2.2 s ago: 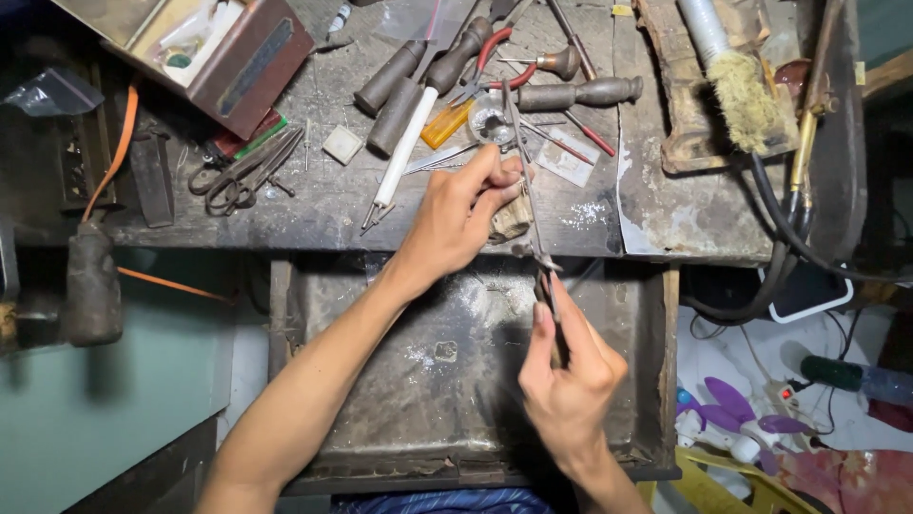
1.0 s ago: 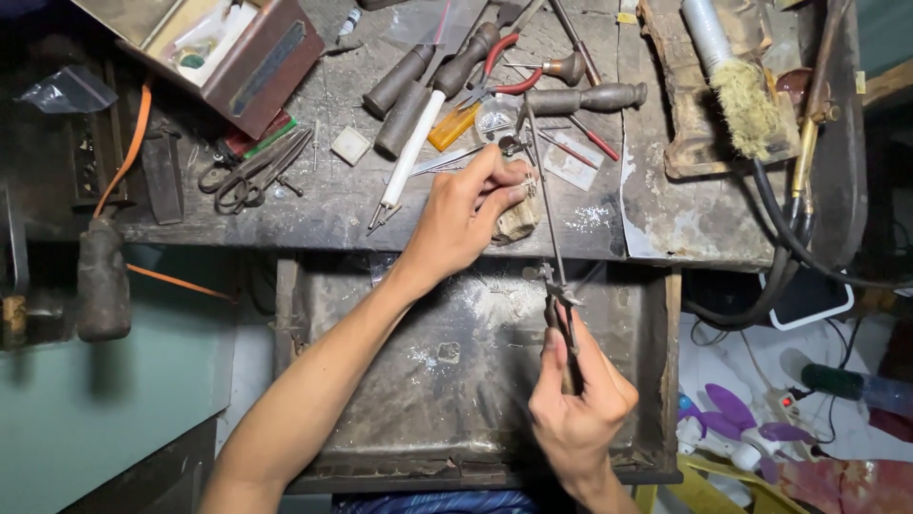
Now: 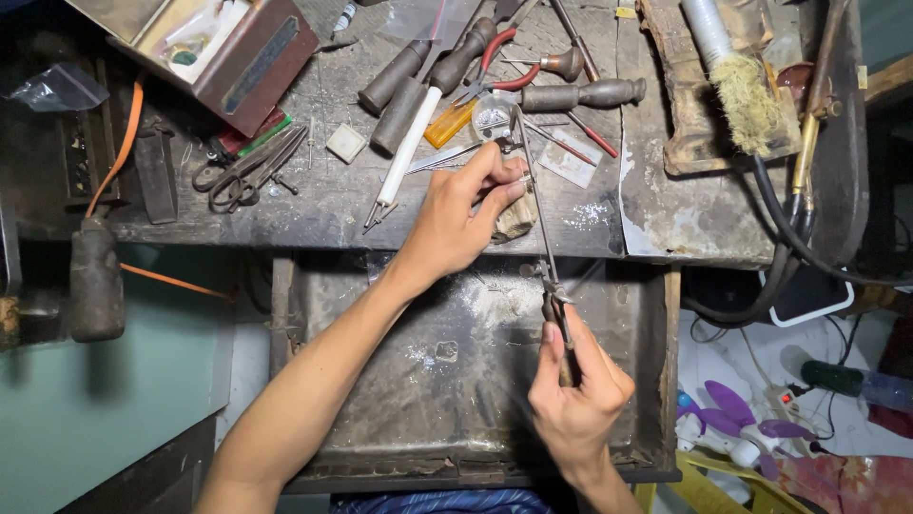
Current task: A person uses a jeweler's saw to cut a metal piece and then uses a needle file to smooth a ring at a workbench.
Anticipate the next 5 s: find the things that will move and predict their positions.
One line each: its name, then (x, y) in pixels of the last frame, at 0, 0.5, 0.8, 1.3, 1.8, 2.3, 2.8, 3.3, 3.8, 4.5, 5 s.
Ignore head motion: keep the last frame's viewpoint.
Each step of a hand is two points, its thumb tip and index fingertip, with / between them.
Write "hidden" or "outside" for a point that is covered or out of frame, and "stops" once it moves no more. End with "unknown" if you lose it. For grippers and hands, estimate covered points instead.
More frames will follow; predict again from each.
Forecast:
jeweler's saw: (548, 253) (548, 249) (547, 245) (536, 213) (541, 215) (544, 222) (551, 254) stops
right hand: (552, 332)/(565, 303) (550, 330)/(562, 303) (553, 326)/(561, 297) (549, 296)/(555, 264) (550, 299)/(556, 265) (551, 304)/(561, 270) (559, 334)/(569, 306) stops

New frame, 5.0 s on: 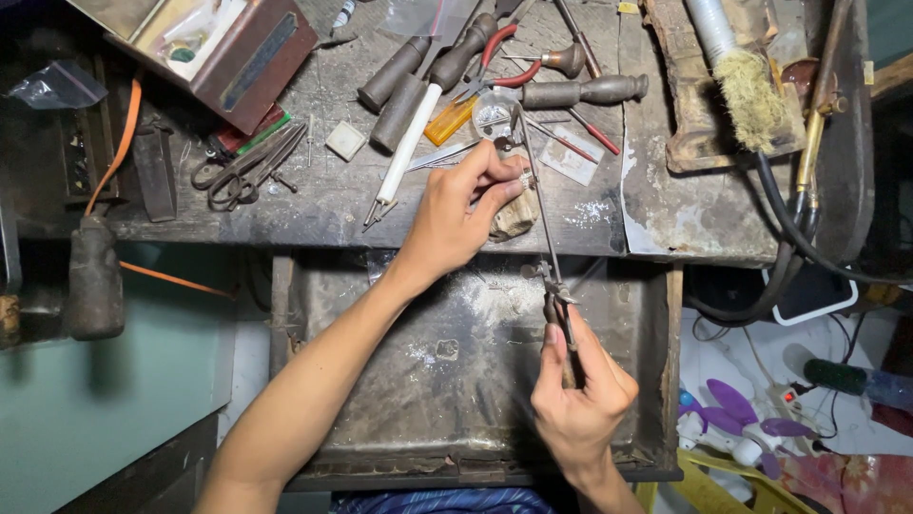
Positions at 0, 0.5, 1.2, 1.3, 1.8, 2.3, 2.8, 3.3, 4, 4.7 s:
jeweler's saw: (552, 251) (553, 253) (527, 251) (526, 249) (552, 214) (553, 220) (580, 255) (570, 223) (571, 220) (582, 263)
left hand: (517, 185)/(501, 187) (517, 183)/(499, 190) (503, 186)/(526, 163) (502, 187)/(524, 164) (514, 187)/(501, 191) stops
right hand: (552, 332)/(568, 305) (557, 332)/(562, 302) (552, 324)/(554, 291) (551, 321)/(554, 289) (548, 296)/(558, 260) (551, 301)/(562, 266) (570, 334)/(579, 303) (560, 302)/(566, 268) (557, 299)/(564, 265) (572, 341)/(580, 313)

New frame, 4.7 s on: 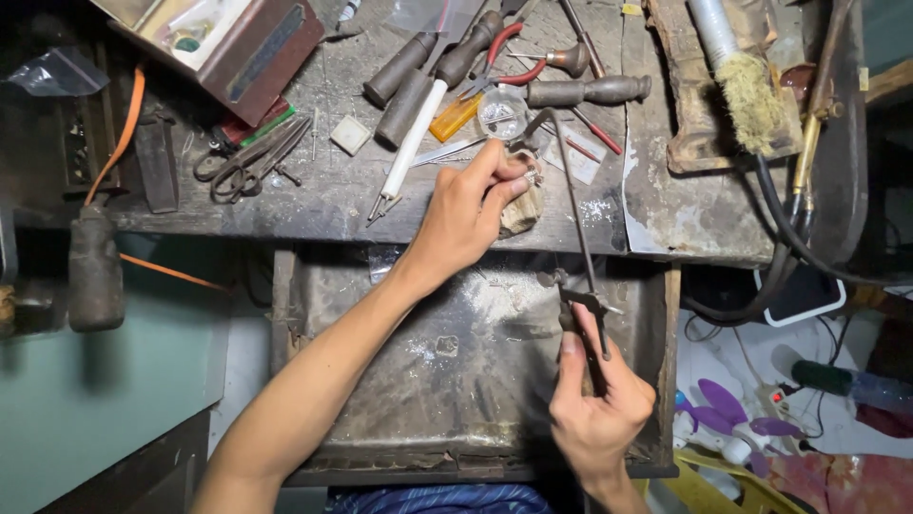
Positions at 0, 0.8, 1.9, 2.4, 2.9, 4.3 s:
jeweler's saw: (586, 260) (558, 252) (586, 245) (581, 245) (572, 248) (542, 250)
right hand: (576, 337)/(583, 309) (563, 329)/(578, 306) (568, 323)/(583, 290) (567, 323)/(577, 291) (565, 323)/(576, 295) (558, 325)/(566, 293)

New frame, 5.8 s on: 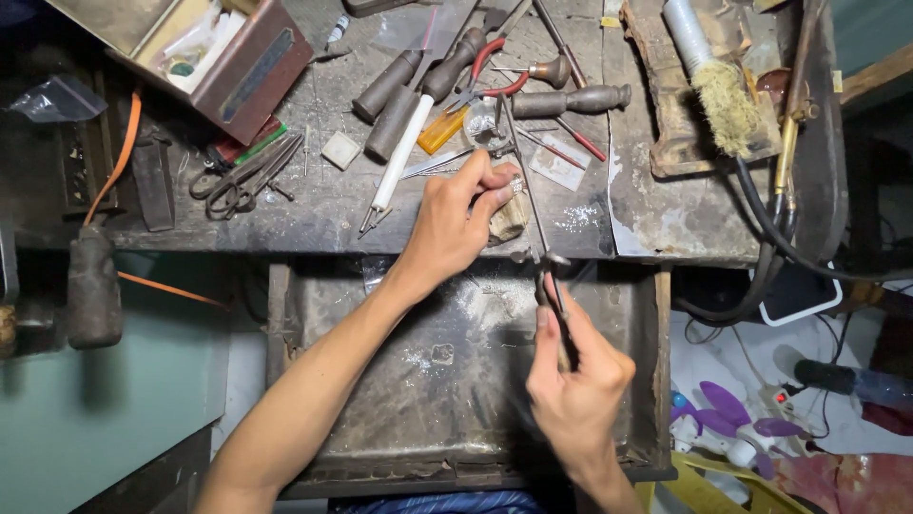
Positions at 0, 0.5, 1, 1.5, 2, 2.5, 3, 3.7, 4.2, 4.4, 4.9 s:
jeweler's saw: (541, 231) (548, 258) (555, 255) (544, 255) (544, 255) (543, 250) (538, 231) (554, 220) (528, 235) (560, 254) (553, 244)
right hand: (547, 315)/(555, 278) (553, 343)/(564, 308) (556, 331)/(567, 299) (549, 331)/(563, 302) (549, 330)/(561, 300) (550, 327)/(556, 297) (546, 311)/(552, 278) (547, 298)/(554, 262) (548, 309)/(556, 276) (560, 335)/(568, 299) (548, 327)/(563, 290)

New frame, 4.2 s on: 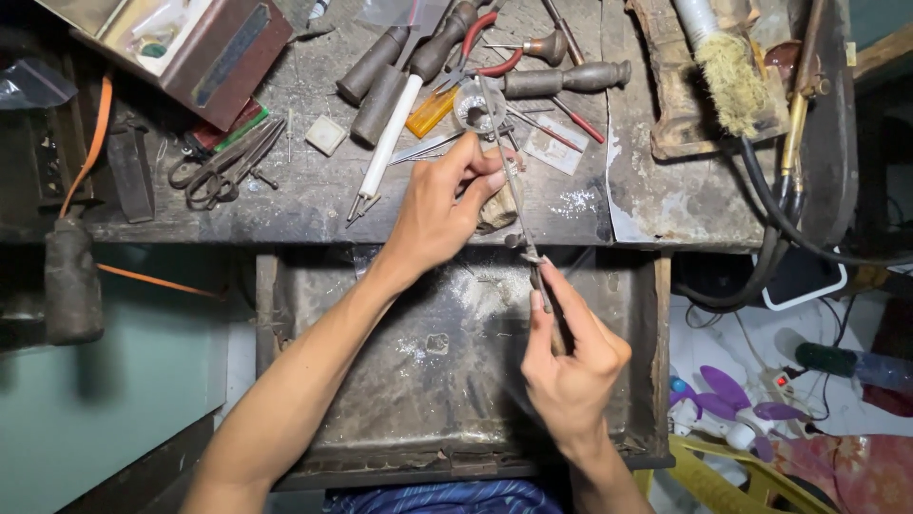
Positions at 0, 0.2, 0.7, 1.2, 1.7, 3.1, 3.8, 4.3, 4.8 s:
jeweler's saw: (521, 223) (553, 242) (546, 231) (553, 245) (542, 244) (537, 242) (531, 243) (532, 233) (534, 224)
right hand: (542, 299)/(549, 265) (553, 326)/(562, 289) (542, 317)/(557, 279) (552, 324)/(564, 295) (548, 323)/(558, 292) (542, 322)/(556, 294) (543, 320)/(553, 295) (545, 310)/(555, 283) (546, 305)/(557, 274)

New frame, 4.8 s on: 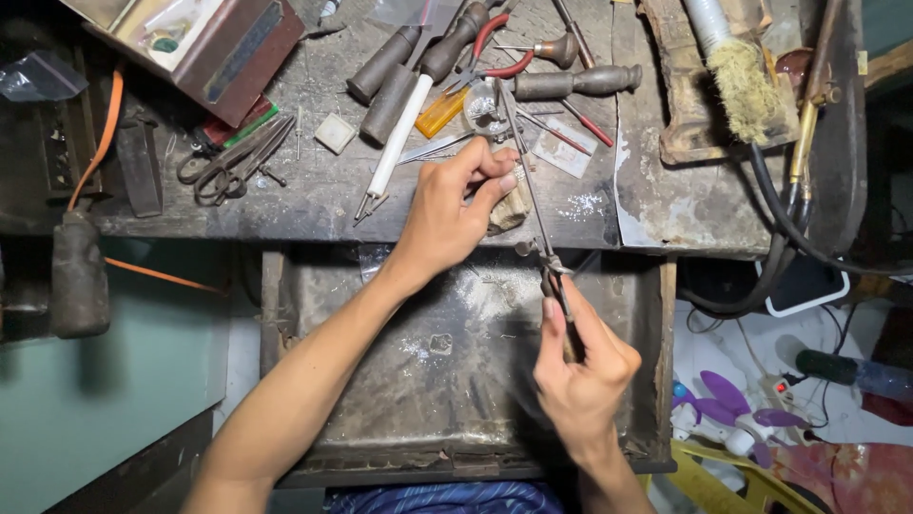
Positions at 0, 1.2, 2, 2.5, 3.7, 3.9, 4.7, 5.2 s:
jeweler's saw: (542, 227) (550, 236) (610, 371) (497, 408) (489, 411) stops
small silver ring: (518, 171) (517, 170) (509, 166) (498, 171) (492, 185) (490, 184) (492, 181) (498, 189)
worn yellowish bristle brush: (742, 90) (742, 90) (742, 90) (742, 90) (742, 90) (742, 90) (851, 47) (635, 140)
left hand: (511, 182)/(495, 185) (509, 181)/(497, 188) (514, 180)/(499, 157) (509, 182)/(492, 154) (483, 193)/(468, 158) (488, 192)/(468, 155) (509, 200)/(486, 155) (520, 213)/(500, 178)
right hand: (552, 308)/(564, 277) (552, 316)/(564, 284) (620, 372)/(642, 343) (553, 396)/(550, 367) (586, 348)/(592, 309) (569, 322)/(578, 291) (820, 62)/outside (637, 172)/(640, 111)

